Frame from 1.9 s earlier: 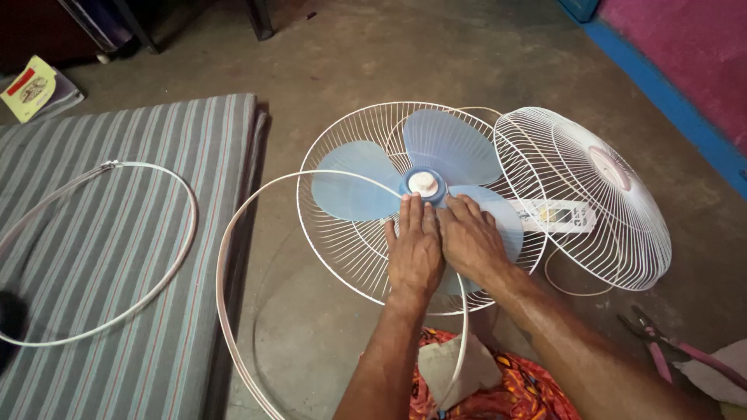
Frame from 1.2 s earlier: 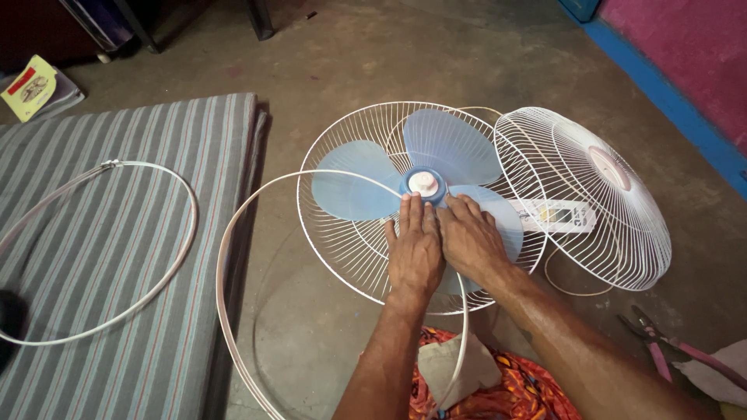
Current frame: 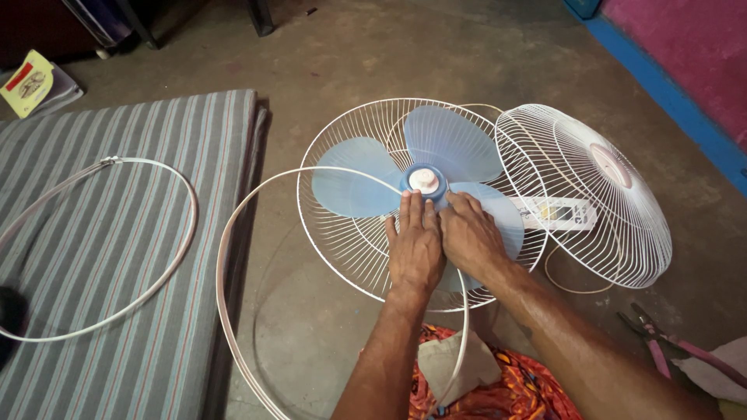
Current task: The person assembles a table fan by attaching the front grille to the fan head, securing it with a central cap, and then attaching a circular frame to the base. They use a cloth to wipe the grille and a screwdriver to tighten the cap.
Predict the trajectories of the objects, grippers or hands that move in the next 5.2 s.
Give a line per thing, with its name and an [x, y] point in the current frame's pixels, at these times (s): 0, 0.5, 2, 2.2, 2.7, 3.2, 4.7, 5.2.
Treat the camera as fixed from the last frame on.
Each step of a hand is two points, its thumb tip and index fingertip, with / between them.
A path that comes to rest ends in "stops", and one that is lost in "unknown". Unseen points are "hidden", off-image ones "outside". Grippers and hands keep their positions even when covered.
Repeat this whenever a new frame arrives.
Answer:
white plastic rim band with open ends: [224, 247] [223, 249] [223, 252] [219, 255] [213, 259] [209, 251] [227, 232] [233, 233]
screwdriver: hidden hidden hidden hidden hidden hidden [465, 191] [483, 246]
left hand: [435, 230]/[427, 200] [435, 232]/[426, 200] [421, 200]/[428, 206] [424, 201]/[427, 208] [417, 210]/[421, 205] [446, 231]/[450, 231] [430, 226]/[433, 223] [445, 216]/[444, 222]
right hand: [442, 224]/[445, 219] [442, 223]/[445, 219] [438, 215]/[437, 216] [437, 226]/[444, 226] [444, 219]/[439, 223] [445, 216]/[437, 209] [451, 218]/[456, 198] [476, 243]/[482, 241]

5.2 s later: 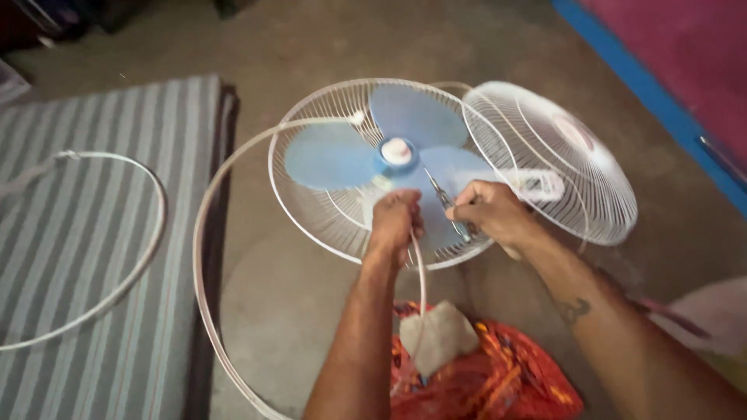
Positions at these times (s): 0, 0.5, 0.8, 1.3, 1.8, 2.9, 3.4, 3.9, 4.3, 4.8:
white plastic rim band with open ends: [202, 216] [213, 210] [210, 202] [216, 192] [211, 188] [228, 232] [223, 285] [226, 276] [232, 282] [225, 282]
screwdriver: [448, 207] [494, 227] [485, 249] [477, 268] [492, 286] stops
left hand: [419, 192]/[419, 197] [444, 204]/[439, 210] [438, 199]/[436, 209] [442, 200]/[440, 209] [463, 201]/[460, 206] [375, 179]/[387, 184] [479, 242]/[475, 223] [463, 248]/[470, 234] [465, 231]/[474, 228] [466, 239]/[462, 237]
right hand: [450, 216]/[456, 214] [487, 225]/[492, 224] [517, 287]/[519, 283] [483, 273]/[482, 269] [510, 259]/[506, 257] [479, 224]/[479, 200] [483, 216]/[479, 193] [487, 211]/[476, 194] [478, 205]/[463, 198] [596, 202]/[590, 199]

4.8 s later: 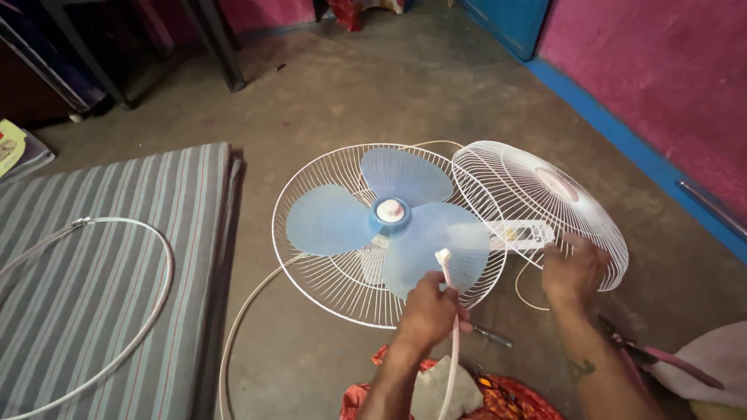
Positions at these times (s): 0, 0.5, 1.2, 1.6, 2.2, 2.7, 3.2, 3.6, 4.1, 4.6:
white plastic rim band with open ends: [229, 338] [225, 347] [219, 358] [218, 352] [218, 340] stops
white front fan grille: [546, 207] [546, 205] [561, 155] [515, 109] [404, 209] [358, 194] [388, 219] [392, 206] [386, 215] [383, 220]
left hand: [456, 283]/[453, 281] [408, 265]/[424, 272] [415, 268]/[427, 273] [448, 296]/[448, 297] [253, 241]/[278, 237] [237, 272]/[259, 252] [259, 266]/[283, 247] [263, 254]/[278, 240] [269, 258]/[279, 261] [271, 253]/[269, 252]
right hand: [578, 240]/[574, 237] [617, 261]/[598, 252] [678, 199]/[668, 186] [659, 172]/[644, 156] [551, 225]/[535, 218] [498, 232]/[489, 231] [527, 268]/[527, 272] [525, 204]/[514, 210] [506, 226]/[500, 229] [507, 226]/[498, 227]

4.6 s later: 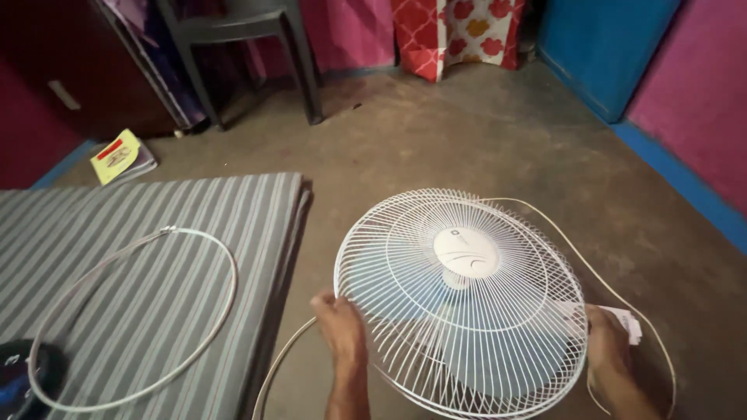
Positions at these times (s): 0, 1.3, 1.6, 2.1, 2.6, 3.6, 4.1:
left hand: [339, 299]/[336, 297] [342, 291]/[333, 284] [338, 292]/[336, 285] [338, 293]/[337, 284] [342, 290]/[334, 284] [360, 289]/[337, 282] [377, 290]/[337, 286]
right hand: [592, 309]/[579, 307] [582, 292]/[575, 290] [579, 291]/[572, 288] [578, 287]/[576, 285] [574, 294]/[569, 298] [572, 289]/[564, 291] [567, 291]/[561, 294]

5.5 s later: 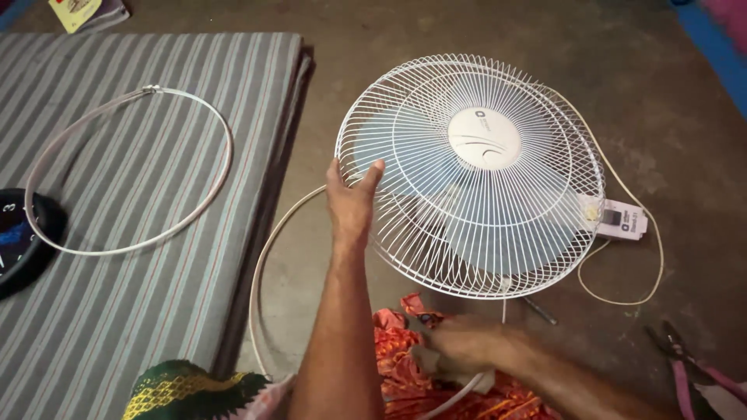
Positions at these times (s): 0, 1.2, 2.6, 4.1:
beige wiping cloth: [449, 364] [539, 125] [485, 94] [598, 217]
left hand: [379, 166]/[337, 161] [389, 153]/[341, 143] [377, 159]/[334, 164] [378, 146]/[346, 151]
right hand: [441, 369]/[444, 367] [544, 144]/[554, 112] [489, 108]/[477, 90] [602, 250]/[583, 232]

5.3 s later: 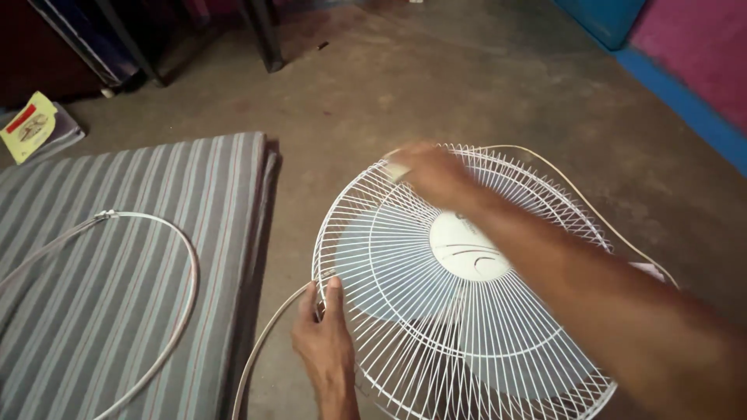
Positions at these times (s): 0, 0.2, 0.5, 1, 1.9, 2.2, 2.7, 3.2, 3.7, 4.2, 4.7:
white front fan grille: [465, 278] [468, 282] [469, 287] [466, 285] [465, 290] [469, 295] stops
beige wiping cloth: [399, 168] [542, 182] [519, 216] [461, 227] [473, 217] [482, 213] [452, 227] [497, 229] [463, 233] [461, 266] [450, 257]
left hand: [332, 281]/[311, 285] [333, 281]/[310, 285] [333, 284]/[311, 287] [332, 282]/[312, 284] [442, 274]/[389, 238] [520, 320]/[436, 236] [499, 324]/[424, 229] [496, 322]/[422, 230] [494, 322]/[421, 230] [493, 326]/[422, 228] [490, 329]/[423, 231]
right hand: [397, 172]/[389, 160] [537, 185]/[531, 171] [519, 229]/[508, 223] [463, 234]/[450, 238] [474, 235]/[466, 211] [483, 234]/[474, 210] [464, 239]/[443, 208] [509, 240]/[502, 221] [477, 240]/[454, 223] [477, 270]/[448, 257] [457, 262]/[435, 247]

